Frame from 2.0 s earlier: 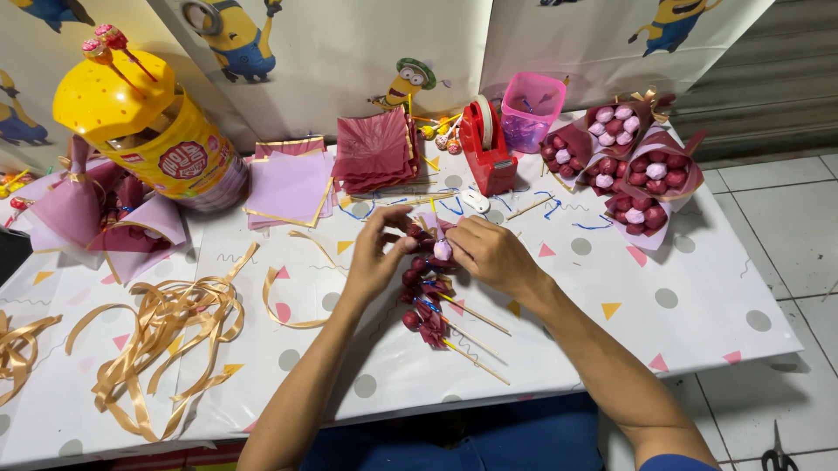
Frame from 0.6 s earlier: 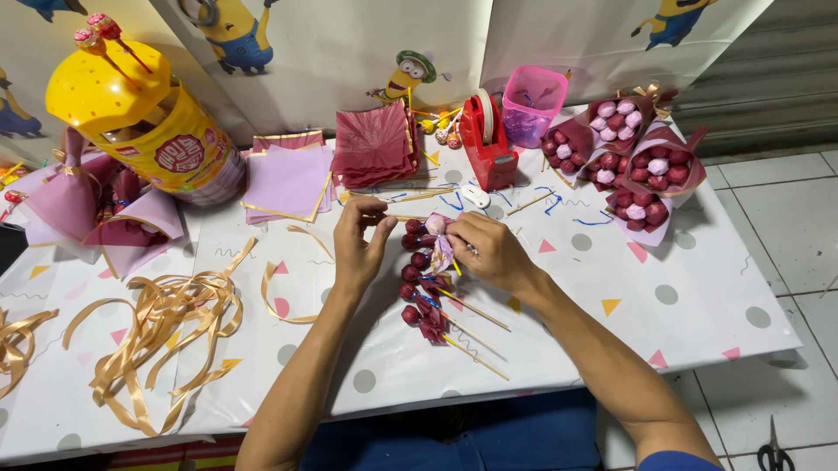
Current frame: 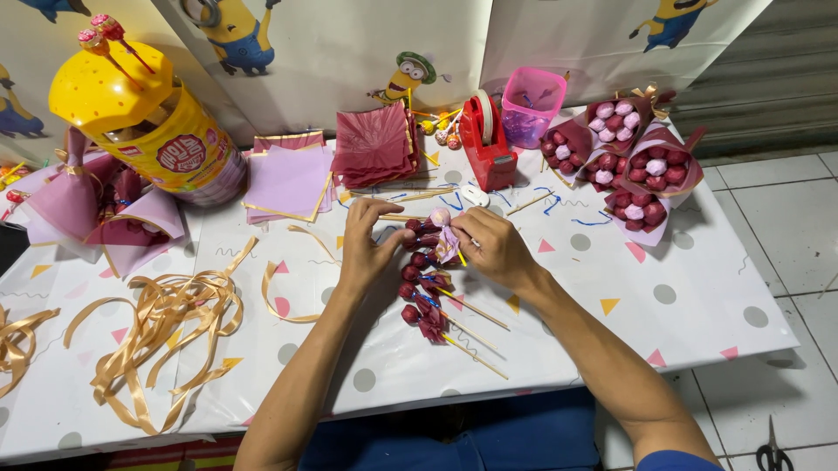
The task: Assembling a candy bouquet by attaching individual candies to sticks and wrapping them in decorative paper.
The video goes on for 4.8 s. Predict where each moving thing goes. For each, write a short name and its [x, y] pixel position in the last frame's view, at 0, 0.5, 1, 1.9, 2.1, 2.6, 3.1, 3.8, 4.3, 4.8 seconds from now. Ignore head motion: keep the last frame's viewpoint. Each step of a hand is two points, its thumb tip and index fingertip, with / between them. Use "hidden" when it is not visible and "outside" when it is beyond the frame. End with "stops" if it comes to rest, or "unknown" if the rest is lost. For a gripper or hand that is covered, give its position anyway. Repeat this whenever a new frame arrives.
lilac-wrapped lollipop: [444, 228] [440, 227] [427, 234] [398, 208] [323, 194] [320, 193] [402, 218] [359, 193] [288, 195] [304, 195]
left hand: [413, 230]/[401, 209] [436, 244]/[441, 239] [437, 243]/[422, 220] [398, 216]/[397, 215] [316, 202]/[317, 200] [323, 200]/[333, 205] [404, 228]/[402, 226] [366, 206]/[370, 206] [296, 197]/[311, 199] [315, 198]/[308, 182]
right hand: [456, 227]/[452, 230] [443, 238]/[449, 244] [437, 239]/[437, 243] [462, 208]/[457, 214] [483, 195]/[481, 208] [457, 216]/[456, 216] [470, 231]/[471, 233] [545, 144]/[546, 172] [574, 138]/[565, 144] [582, 135]/[575, 148]

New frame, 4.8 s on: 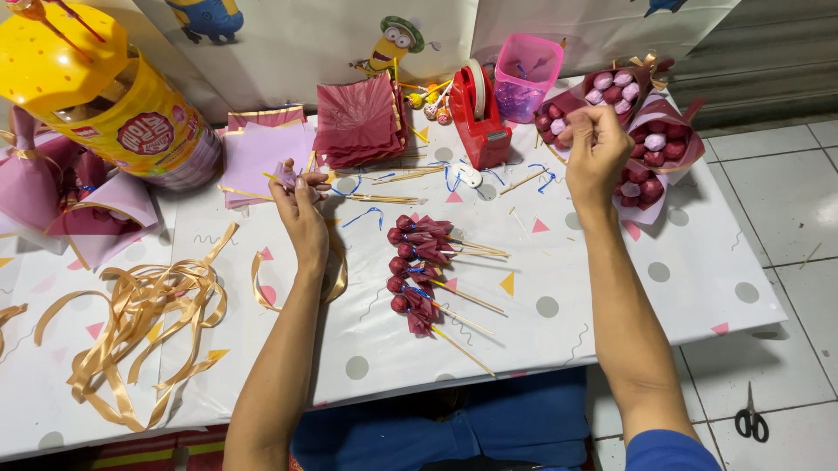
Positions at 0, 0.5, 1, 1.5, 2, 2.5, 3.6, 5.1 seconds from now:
lilac-wrapped lollipop: [285, 177] [297, 173] [320, 176] hidden hidden hidden hidden [429, 240]
left hand: [297, 180]/[289, 163] [307, 180]/[306, 171] [330, 181]/[327, 168] [386, 199]/[390, 185] [401, 211]/[408, 194] [405, 214]/[416, 200] [423, 241]/[432, 241] [418, 251]/[427, 219]
right hand: [581, 108]/[573, 122] [432, 156]/[425, 155] [435, 146]/[430, 143] [466, 180]/[464, 183] [460, 189]/[458, 192] [459, 192]/[461, 193] [448, 221]/[449, 239] [430, 257]/[433, 215]

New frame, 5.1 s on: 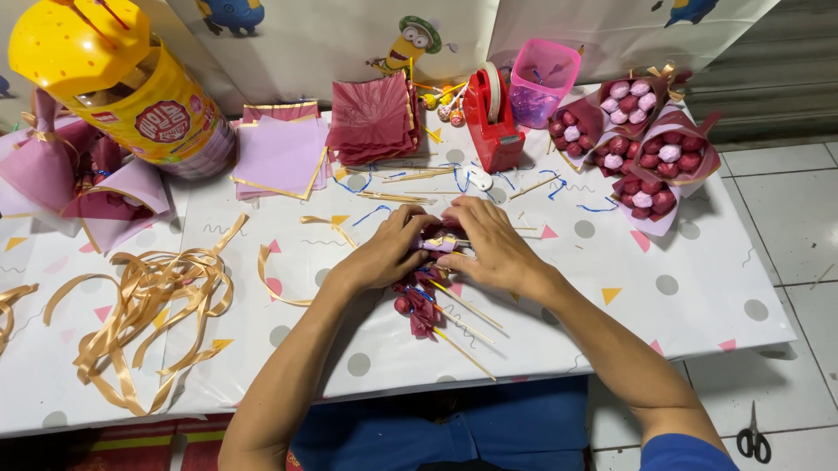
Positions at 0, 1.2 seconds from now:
left hand: [427, 254]/[437, 223] [413, 212]/[430, 200]
right hand: [438, 260]/[444, 219] [454, 247]/[434, 215]

